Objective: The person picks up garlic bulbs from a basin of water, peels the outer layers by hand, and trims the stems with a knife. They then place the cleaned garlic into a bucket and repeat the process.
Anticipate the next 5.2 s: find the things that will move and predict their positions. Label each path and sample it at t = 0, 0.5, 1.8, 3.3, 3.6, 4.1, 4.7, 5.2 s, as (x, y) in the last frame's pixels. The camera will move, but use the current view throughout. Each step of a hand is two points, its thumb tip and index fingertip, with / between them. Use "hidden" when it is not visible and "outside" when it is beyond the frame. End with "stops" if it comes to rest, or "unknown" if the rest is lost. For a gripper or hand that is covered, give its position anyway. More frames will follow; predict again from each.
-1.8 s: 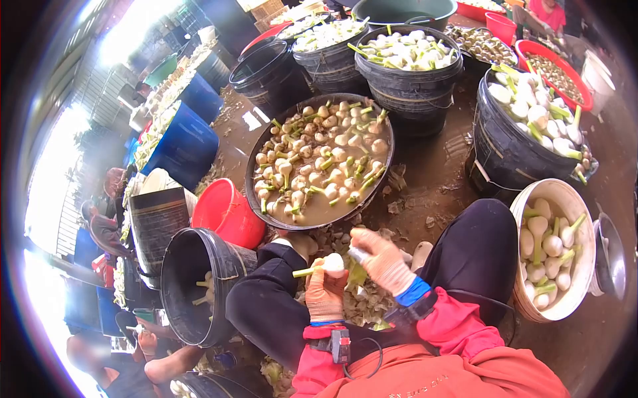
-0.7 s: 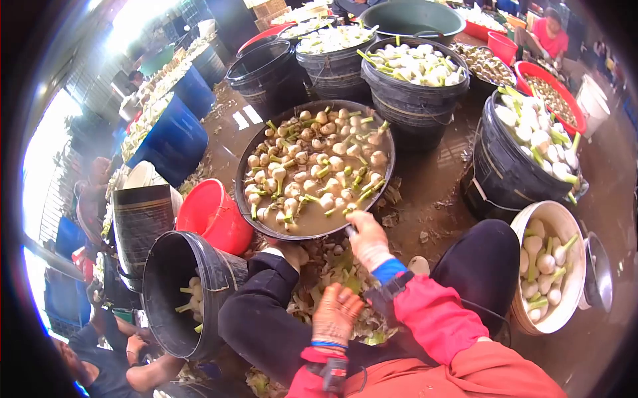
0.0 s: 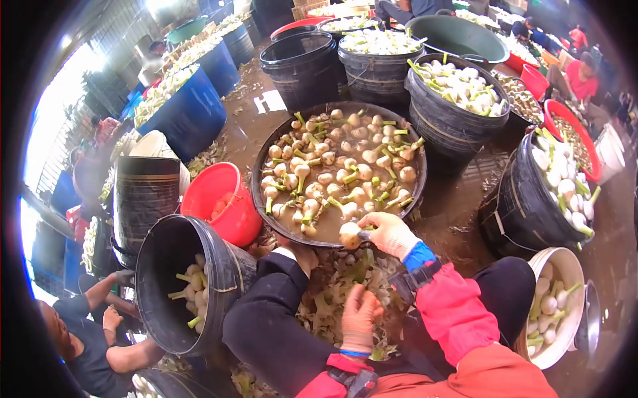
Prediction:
small knife: (365, 235) (386, 301) (372, 306) (367, 303) (388, 287) (375, 302) (376, 305) (379, 307)
garlic bulb with green stem: (350, 235) (349, 284) (340, 289) (333, 302) (341, 304) (347, 303) (348, 306) (332, 298)
left hand: (371, 297)/(361, 287) (374, 318)/(345, 301) (374, 320)/(339, 293) (357, 306)/(346, 293) (344, 309)/(348, 293) (365, 316)/(356, 296) (373, 319)/(367, 302) (328, 306)/(336, 295)
right hand: (366, 236)/(362, 227) (382, 302)/(385, 273) (367, 308)/(364, 293) (373, 310)/(365, 291) (379, 283)/(380, 267) (370, 302)/(366, 285) stops

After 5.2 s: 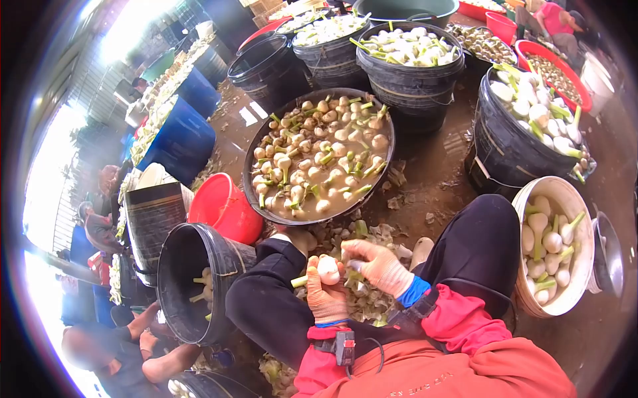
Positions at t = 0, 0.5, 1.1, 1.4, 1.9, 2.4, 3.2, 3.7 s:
small knife: (356, 265) (354, 261) (353, 260) (353, 260) (314, 207) (324, 230) (360, 261) (358, 260)
garlic bulb with green stem: (327, 270) (341, 271) (494, 200) (560, 211) stops
garlic bulb with green stem: hidden hidden hidden hidden (315, 196) (317, 238) (346, 272) (335, 268)
left hand: (309, 271)/(316, 260) (331, 270)/(334, 259) (461, 240)/(456, 181) (333, 258)/(338, 251) (350, 261)/(354, 259) (318, 257)/(317, 248) (350, 280)/(339, 262) (311, 270)/(325, 258)
right hand: (349, 264)/(342, 245) (350, 265)/(342, 250) (346, 267)/(344, 259) (358, 262)/(351, 255) (312, 207)/(311, 202) (317, 231)/(313, 224) (353, 263)/(347, 245) (361, 265)/(348, 245)

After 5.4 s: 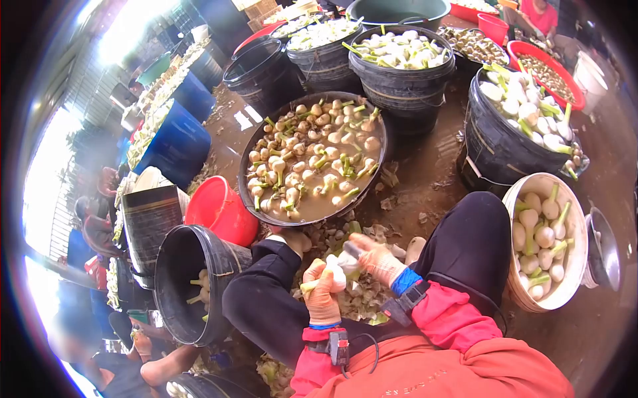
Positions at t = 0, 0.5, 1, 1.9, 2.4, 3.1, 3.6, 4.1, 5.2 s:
small knife: (353, 250) (353, 249) (351, 246) (337, 284) (537, 196) (342, 159) (335, 202) (328, 263) (356, 261)
garlic bulb with green stem: (333, 277) (335, 267) (316, 264) (320, 272) (517, 172) (533, 197) stops
garlic bulb with green stem: (337, 200) (337, 200) (337, 200) (337, 200) (337, 200) (337, 200) (327, 207) (315, 255) (347, 271)
left hand: (330, 273)/(329, 266) (318, 266)/(331, 262) (300, 271)/(309, 257) (303, 270)/(329, 259) (307, 264)/(327, 262) (337, 265)/(348, 266) (352, 253)/(360, 255) (302, 264)/(319, 247) (335, 270)/(335, 260)
right hand: (352, 254)/(349, 237) (349, 247)/(345, 238) (346, 249)/(345, 232) (336, 287)/(330, 262) (538, 191)/(557, 169) (334, 157)/(340, 154) (332, 200)/(333, 192) (319, 266)/(316, 249) (351, 265)/(344, 247)

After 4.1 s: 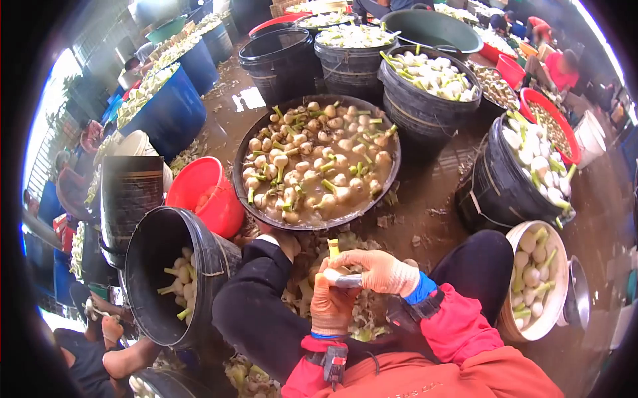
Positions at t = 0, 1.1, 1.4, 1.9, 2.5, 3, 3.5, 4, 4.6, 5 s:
small knife: (347, 282) (365, 279) (360, 279) (362, 293) (384, 255) (357, 283) (352, 303) (362, 318) (344, 298) (345, 208)
garlic bulb with green stem: (333, 271) (355, 288) (356, 290) (329, 290) (344, 301) (346, 296) (337, 295) (320, 293) (192, 317) hidden
left hand: (315, 278)/(331, 261) (347, 288)/(343, 276) (340, 286)/(348, 273) (302, 282)/(331, 278) (333, 289)/(340, 280) (331, 286)/(339, 279) (315, 283)/(336, 280) (298, 286)/(322, 283) (218, 293)/(250, 255) (351, 278)/(359, 281)
right hand: (340, 284)/(333, 264) (360, 283)/(355, 264) (358, 282)/(353, 268) (358, 298)/(350, 280) (376, 252)/(377, 244) (352, 284)/(346, 267) (347, 305)/(338, 287) (359, 325)/(350, 315) (349, 299)/(339, 288) (347, 206)/(345, 197)

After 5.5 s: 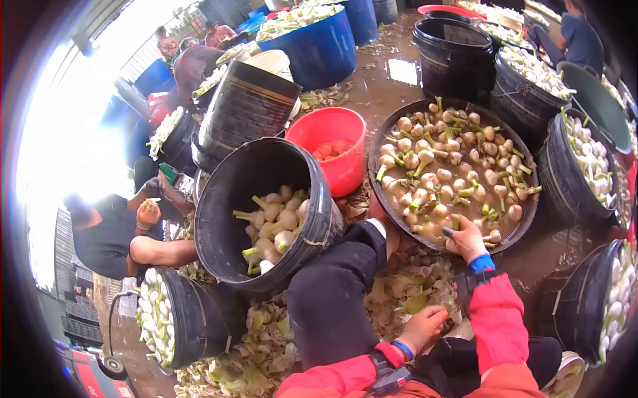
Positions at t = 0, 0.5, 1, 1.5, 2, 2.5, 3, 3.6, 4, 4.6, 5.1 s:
small knife: (449, 233) (448, 321) (452, 324) (456, 328) (450, 335) (463, 308) (465, 323) (435, 318) (454, 281) (474, 231) (453, 312)
garlic bulb with green stem: (458, 226) (428, 317) (443, 328) (437, 329) (430, 316) (421, 341) (433, 318) (367, 267) hidden hidden hidden
garlic bulb with green stem: hidden hidden hidden hidden hidden hidden hidden hidden hidden (476, 225) (441, 312)
left hand: (445, 311)/(445, 310) (432, 326)/(427, 299) (441, 346)/(448, 321) (431, 335)/(441, 309) (436, 335)/(423, 300) (405, 324)/(436, 322) (423, 314)/(424, 305) (341, 278)/(380, 258) (425, 309)/(428, 315) (443, 312)/(441, 305) (439, 328)/(437, 302)
right hand: (443, 234)/(448, 222) (444, 320)/(455, 295) (451, 322)/(456, 304) (453, 325)/(455, 311) (445, 330)/(445, 317) (463, 308)/(464, 299) (462, 322)/(469, 305) (435, 321)/(435, 309) (483, 254)/(485, 247) (474, 233)/(477, 229) (446, 317)/(453, 296)

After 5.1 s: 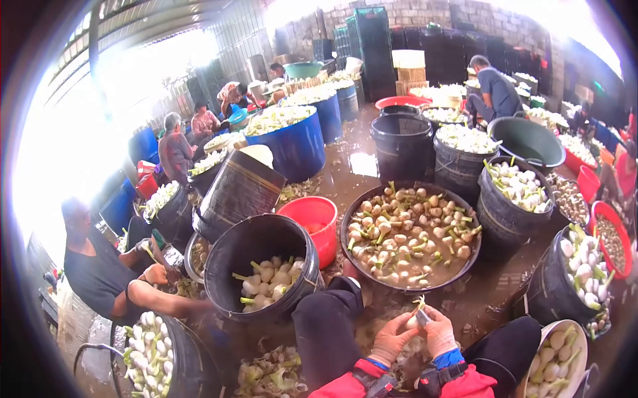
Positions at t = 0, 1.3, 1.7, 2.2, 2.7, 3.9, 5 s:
small knife: (423, 317) (424, 331) (422, 329) (423, 330) (417, 334) (426, 320) (420, 326)
garlic bulb with green stem: (414, 319) (412, 327) (410, 326) (412, 329) (404, 324) (417, 330) (402, 331)
left hand: (416, 331)/(408, 314) (409, 326)/(406, 313) (407, 327)/(409, 312) (413, 330)/(407, 313) (399, 323)/(397, 312) (413, 333)/(417, 320) (394, 326)/(403, 327)
right hand: (419, 321)/(419, 306) (423, 332)/(421, 317) (420, 328)/(420, 313) (418, 327)/(419, 316) (417, 329)/(415, 318) (432, 328)/(431, 313) (420, 329)/(421, 310)

